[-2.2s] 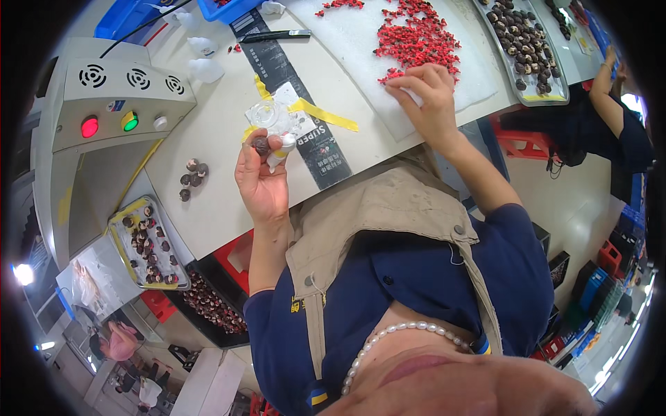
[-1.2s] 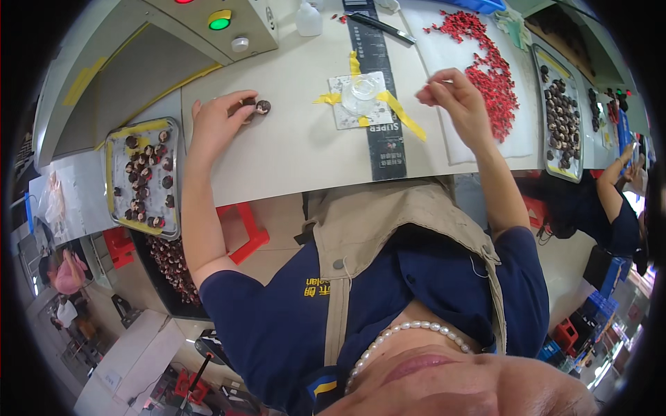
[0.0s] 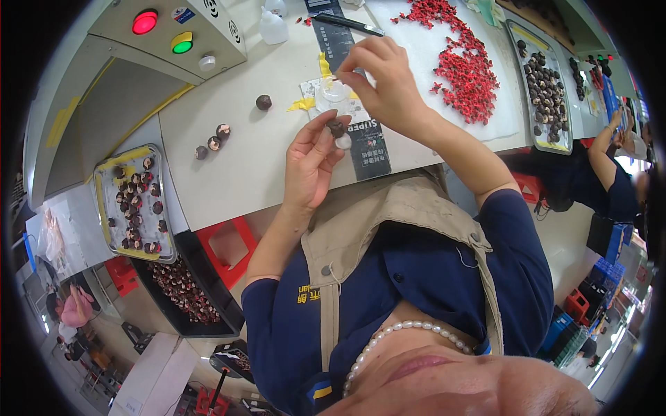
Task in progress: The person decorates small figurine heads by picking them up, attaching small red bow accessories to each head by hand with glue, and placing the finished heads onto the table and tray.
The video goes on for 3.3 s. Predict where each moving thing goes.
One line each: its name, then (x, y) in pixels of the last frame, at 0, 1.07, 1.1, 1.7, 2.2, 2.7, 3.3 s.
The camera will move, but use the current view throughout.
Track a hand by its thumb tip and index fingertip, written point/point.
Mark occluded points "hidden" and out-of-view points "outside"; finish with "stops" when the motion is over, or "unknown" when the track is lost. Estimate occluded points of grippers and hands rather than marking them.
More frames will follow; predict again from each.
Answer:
brown-haired figurine head: (336, 128) (347, 122) (346, 121) (365, 118) (375, 119) (374, 129) (203, 146)
small red bow: (334, 79) hidden hidden (359, 115) (366, 124) (373, 132) hidden
left hand: (327, 131)/(332, 112) (347, 126)/(344, 105) (346, 125)/(345, 105) (349, 111)/(371, 103) (361, 114)/(378, 106) (386, 134)/(380, 117) (212, 139)/(198, 132)
right hand: (344, 76)/(347, 73) (359, 118)/(370, 114) (357, 120)/(369, 116) (368, 130)/(373, 104) (385, 141)/(396, 95) (435, 99)/(436, 94) (440, 82)/(440, 75)

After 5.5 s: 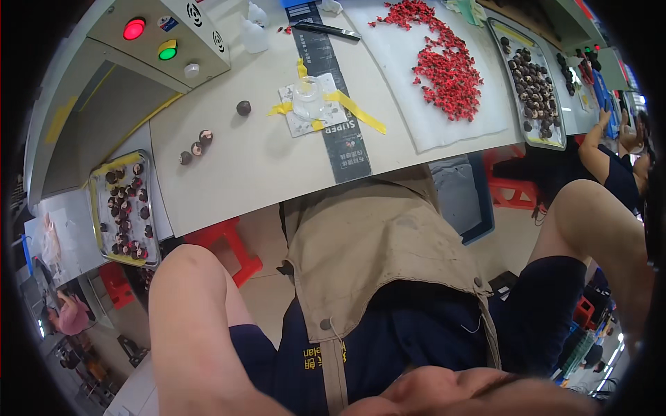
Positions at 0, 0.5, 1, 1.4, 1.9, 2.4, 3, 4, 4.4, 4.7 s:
brown-haired figurine head: (243, 108) (243, 108) (243, 108) (244, 108) (287, 127) (329, 129) (321, 138) (315, 144) (315, 142) (314, 137)
small red bow: hidden hidden hidden hidden (375, 88) (368, 97) (332, 85) (308, 84) stops

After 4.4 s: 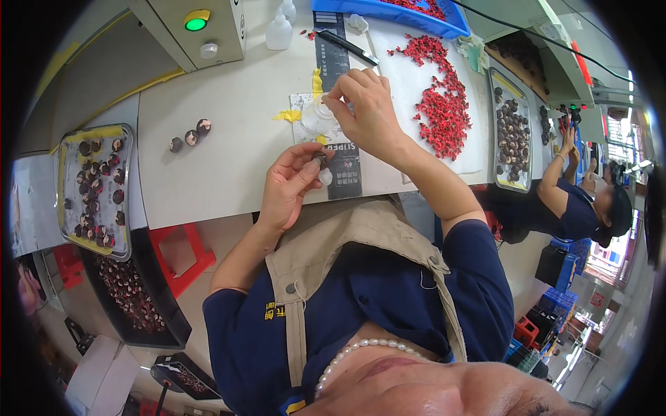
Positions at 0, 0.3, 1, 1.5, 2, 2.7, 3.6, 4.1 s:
brown-haired figurine head: (318, 159) (317, 154) (321, 146) (323, 148) (331, 150) (342, 141) (128, 144) hidden
small red bow: (323, 100) (329, 100) (335, 139) (330, 149) (338, 153) (337, 140) hidden hidden
left hand: (316, 163)/(318, 144) (313, 158)/(316, 137) (315, 154)/(317, 127) (323, 154)/(322, 132) (330, 161)/(327, 138) (327, 137)/(352, 129) (135, 155)/(130, 145) (192, 125)/(181, 110)
right hand: (330, 101)/(338, 100) (335, 102)/(344, 102) (338, 131)/(345, 131) (336, 143)/(343, 140) (342, 146)/(354, 146) (340, 155)/(355, 129) (420, 119)/(426, 116) (410, 118)/(410, 111)

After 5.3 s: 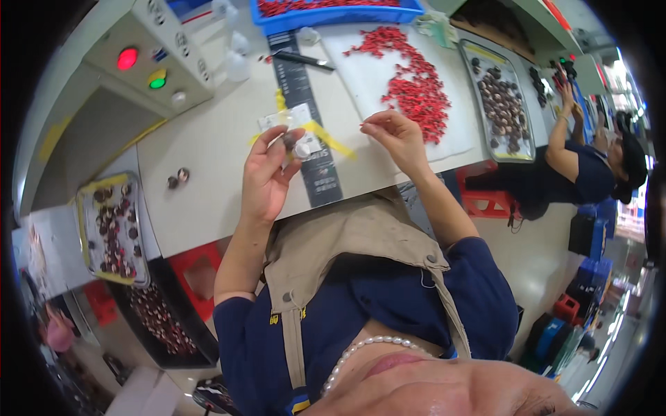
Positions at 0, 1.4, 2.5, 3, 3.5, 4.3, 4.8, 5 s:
brown-haired figurine head: (288, 140) (267, 169) (285, 160) (283, 158) (297, 157) (322, 160) (279, 176) (283, 176)
small red bow: (362, 126) (284, 115) (291, 160) (290, 159) (297, 153) hidden hidden hidden
left hand: (277, 143)/(281, 126) (262, 173)/(265, 155) (285, 165)/(285, 147) (287, 166)/(282, 147) (285, 159)/(295, 146) (310, 154)/(325, 146) (271, 179)/(279, 163) (272, 175)/(281, 162)
right hand: (368, 126)/(366, 121) (292, 115)/(298, 113) (295, 152)/(303, 149) (294, 155)/(305, 153) (302, 150)/(308, 147) (325, 172)/(326, 140) (364, 142)/(360, 132) (344, 138)/(343, 132)

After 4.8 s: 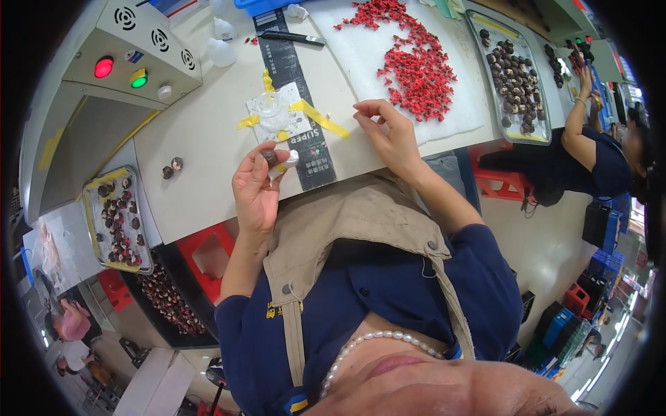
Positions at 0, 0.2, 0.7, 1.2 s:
right hand: (362, 118)/(357, 108) (341, 115)/(339, 108) (333, 107)/(337, 104) (364, 83)/(360, 72)

